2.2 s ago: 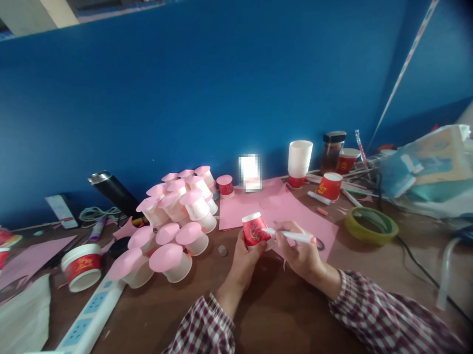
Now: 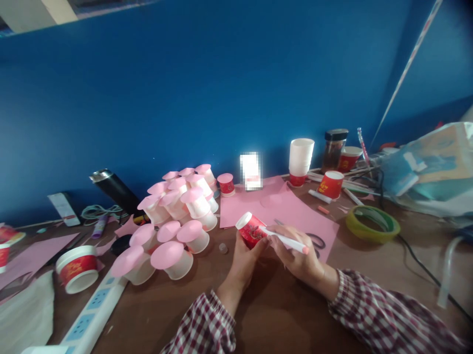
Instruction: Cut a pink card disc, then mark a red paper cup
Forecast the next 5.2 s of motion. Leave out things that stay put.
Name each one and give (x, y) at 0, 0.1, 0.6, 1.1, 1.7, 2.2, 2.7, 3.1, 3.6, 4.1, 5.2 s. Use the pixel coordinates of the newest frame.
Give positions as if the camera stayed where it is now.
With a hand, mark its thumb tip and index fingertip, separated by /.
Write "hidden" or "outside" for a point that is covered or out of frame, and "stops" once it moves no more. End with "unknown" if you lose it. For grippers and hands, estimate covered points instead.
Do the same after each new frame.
white marker pen with pink end: (287, 242) (287, 242) (287, 240) (287, 242) (287, 241) (287, 241) (288, 242) (286, 242) (289, 239) (289, 238) (292, 232)
right hand: (275, 238)/(268, 233) (274, 239)/(268, 234) (275, 236)/(268, 231) (277, 238)/(270, 239) (276, 239)/(270, 236) (277, 237)/(270, 237) (277, 238)/(271, 237) (276, 238)/(269, 238) (277, 236)/(272, 234) (277, 235)/(272, 234) (287, 230)/(278, 219)

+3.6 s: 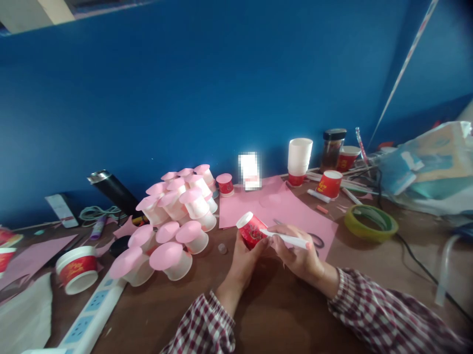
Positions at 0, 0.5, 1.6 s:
right hand: (276, 236)/(271, 234) (276, 235)/(271, 234) (286, 230)/(277, 219)

